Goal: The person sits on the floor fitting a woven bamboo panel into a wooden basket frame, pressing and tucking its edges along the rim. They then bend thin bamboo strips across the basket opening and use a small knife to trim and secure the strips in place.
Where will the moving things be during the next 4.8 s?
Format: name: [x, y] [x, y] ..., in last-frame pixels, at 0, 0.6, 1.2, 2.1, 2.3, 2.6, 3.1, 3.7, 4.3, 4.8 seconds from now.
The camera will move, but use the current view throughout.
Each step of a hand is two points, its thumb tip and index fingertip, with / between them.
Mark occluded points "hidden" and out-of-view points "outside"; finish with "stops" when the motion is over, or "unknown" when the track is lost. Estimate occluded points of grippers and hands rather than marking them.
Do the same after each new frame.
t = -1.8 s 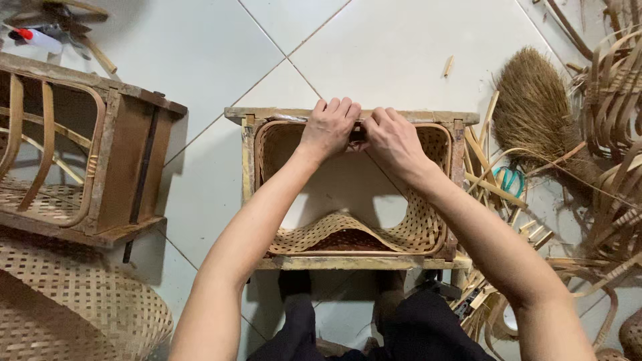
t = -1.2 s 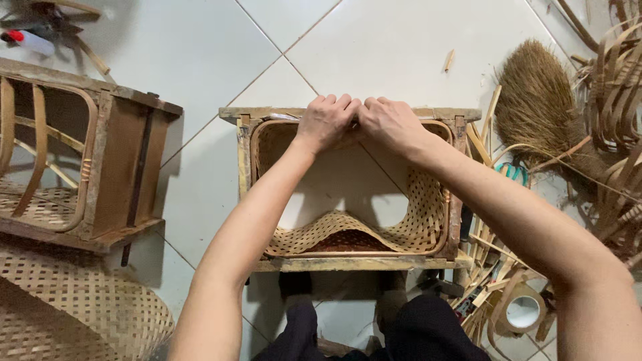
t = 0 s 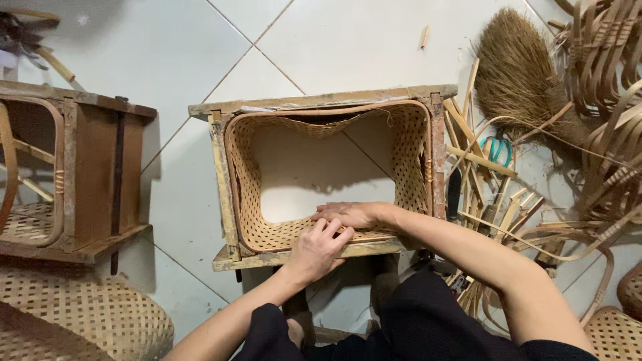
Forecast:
woven bamboo panel: [306, 230] [333, 215] [334, 216] [329, 214] [330, 216] [297, 228] [300, 228] [362, 229] [333, 224] [332, 225]
left hand: [342, 261]/[349, 230] [330, 147]/[326, 129] [318, 129]/[316, 130] [241, 128]/[235, 99] [310, 196]/[299, 160] [340, 263]/[343, 222] [339, 264]/[340, 237] [354, 237]/[351, 201] [317, 107]/[323, 97] [323, 112]/[322, 99]
right hand: [329, 226]/[312, 216] [394, 124]/[403, 89] [423, 113]/[416, 81] [326, 131]/[328, 129] [322, 186]/[321, 179] [328, 218]/[316, 212] [327, 226]/[314, 220] [318, 217]/[311, 202] [312, 148]/[294, 139] [304, 138]/[303, 134]

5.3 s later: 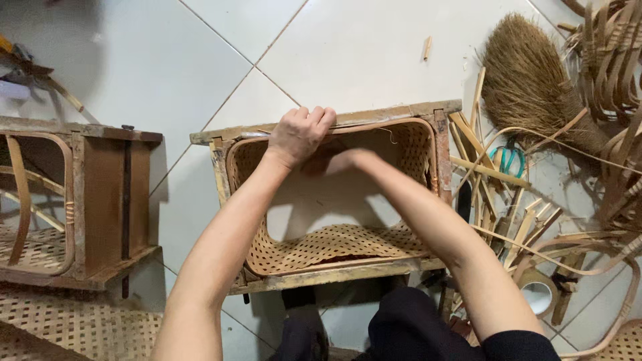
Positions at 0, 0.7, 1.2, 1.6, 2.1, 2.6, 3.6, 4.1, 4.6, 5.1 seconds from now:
woven bamboo panel: [339, 242] [339, 242] [356, 254] stops
thin rectangular bamboo hoop: [631, 191] [631, 191] [631, 191] outside outside [419, 242] [373, 240] [364, 227] [317, 235] [348, 135]
left hand: [323, 120]/[324, 114] [324, 122]/[325, 115] [334, 146]/[325, 114] [338, 201]/[337, 170] [348, 219]/[354, 203] [365, 234]/[379, 221] [349, 232]/[358, 225] [336, 226]/[339, 220] [418, 203]/[420, 160] [309, 161]/[309, 143]
right hand: [301, 161]/[296, 156] [300, 183]/[293, 179] [345, 198]/[335, 188] [459, 171]/[472, 169] [611, 239]/[602, 229] [564, 159]/[532, 164] [374, 127]/[373, 124] [410, 136]/[420, 133] [434, 151]/[417, 129] [428, 163]/[413, 145]

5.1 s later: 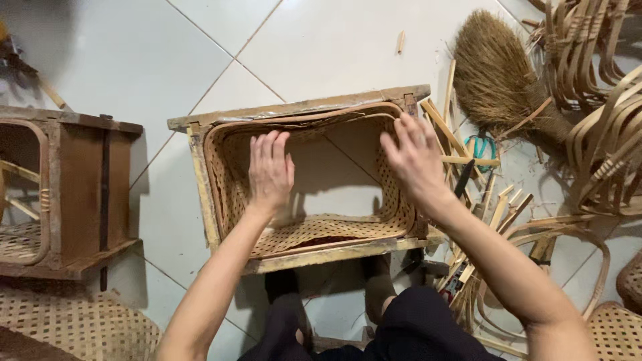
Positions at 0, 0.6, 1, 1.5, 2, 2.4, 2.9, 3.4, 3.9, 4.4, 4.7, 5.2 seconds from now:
thin rectangular bamboo hoop: [321, 122] [316, 136] [317, 135] [303, 218] [299, 212] [307, 221] [316, 230] [312, 229] [315, 231] stops
left hand: [288, 153]/[287, 134] [295, 157]/[298, 157] [293, 148]/[295, 153] [289, 161]/[292, 156] [271, 214]/[267, 209] [280, 225]/[293, 225] [276, 178]/[252, 151] [275, 173]/[244, 149] [300, 180]/[280, 154] [275, 259]/[275, 248] [250, 270]/[249, 251] [323, 258]/[326, 247]
right hand: [403, 154]/[388, 136] [391, 172]/[388, 147] [387, 186]/[380, 156] [323, 219]/[323, 219] [314, 211]/[317, 204] [319, 221]/[321, 217] [308, 146]/[300, 147] [309, 128]/[297, 127] [294, 118]/[285, 121] [326, 240]/[323, 237] [359, 230]/[350, 223] [449, 221]/[457, 210]

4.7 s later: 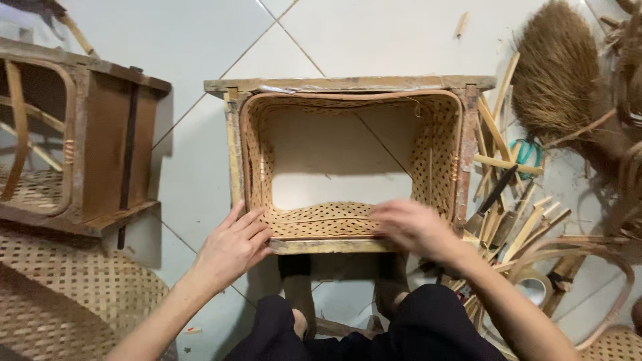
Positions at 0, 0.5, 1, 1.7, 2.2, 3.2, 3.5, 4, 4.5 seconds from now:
dark-bladed knife with wooden handle: [483, 211] [483, 211] [524, 234] [513, 278] [451, 289] [387, 261] [369, 251] [383, 271] [515, 296]
left hand: [271, 250]/[272, 231] [348, 249]/[352, 237] [346, 248]/[352, 238] [353, 243]/[355, 233] [355, 242]/[355, 233] [290, 252]/[282, 222] [275, 251]/[279, 228] [276, 249]/[280, 227] [376, 255]/[383, 231]
right hand: [389, 225]/[380, 216] [476, 225]/[487, 215] [506, 198]/[513, 189] [403, 251]/[392, 231] [399, 260]/[389, 229] [338, 255]/[318, 230] [318, 245]/[306, 226] [322, 255]/[307, 225] [471, 219]/[475, 219]

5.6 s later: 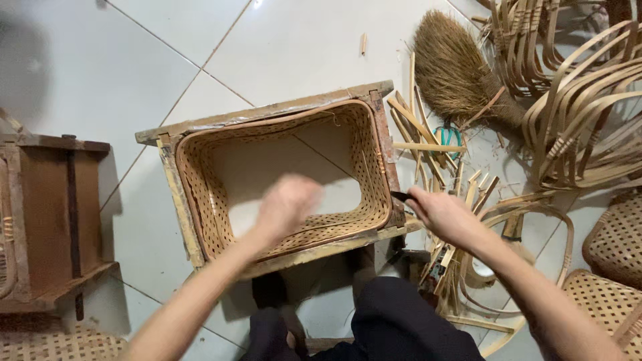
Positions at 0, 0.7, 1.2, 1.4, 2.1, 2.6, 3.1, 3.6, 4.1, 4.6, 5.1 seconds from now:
dark-bladed knife with wooden handle: [456, 221] [433, 225] [437, 97] [411, 81] [372, 63] [420, 112] [414, 246] [414, 246] [414, 246] [414, 246] hidden
thin rectangular bamboo hoop: hidden hidden hidden hidden hidden hidden hidden hidden [588, 155] [593, 139] [387, 138]
left hand: [314, 196]/[320, 189] [280, 130]/[278, 112] [266, 130]/[267, 121] [267, 130]/[269, 121] [266, 131]/[261, 107] [260, 134]/[254, 113] [290, 240]/[291, 216] [320, 273]/[325, 256] [324, 273]/[330, 261] [321, 266]/[328, 250] [350, 211]/[355, 196]
right hand: [411, 201]/[417, 201] [419, 177]/[419, 183] [370, 101]/[368, 96] [351, 96]/[348, 94] [310, 105]/[328, 98] [385, 105]/[392, 106] [463, 190]/[462, 188] [540, 163]/[553, 161] [541, 166]/[550, 162] [565, 164]/[572, 166] [368, 217]/[378, 210]

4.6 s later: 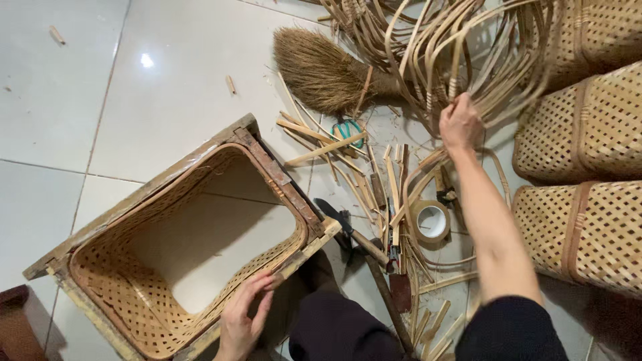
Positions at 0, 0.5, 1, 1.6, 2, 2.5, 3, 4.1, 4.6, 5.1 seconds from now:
thin rectangular bamboo hoop: [456, 70] [244, 157] [211, 233] [219, 280] [225, 278] [228, 276] [250, 258] [255, 270] [258, 270] [252, 280]
left hand: [272, 293]/[271, 276] [251, 235]/[249, 220] [131, 312]/[142, 291] [170, 303]/[161, 292] [187, 306]/[181, 301] [215, 317]/[184, 302] [215, 324]/[187, 311] [215, 331]/[188, 325] [204, 330]/[183, 328] [200, 326]/[181, 326]
right hand: [448, 100]/[454, 99] [261, 235]/[263, 225] [306, 236]/[302, 241] [271, 256]/[233, 260] [259, 247]/[232, 263] [245, 265]/[235, 264] [252, 136]/[248, 121] [271, 145]/[281, 147] [326, 225]/[298, 213] [293, 247]/[288, 242]

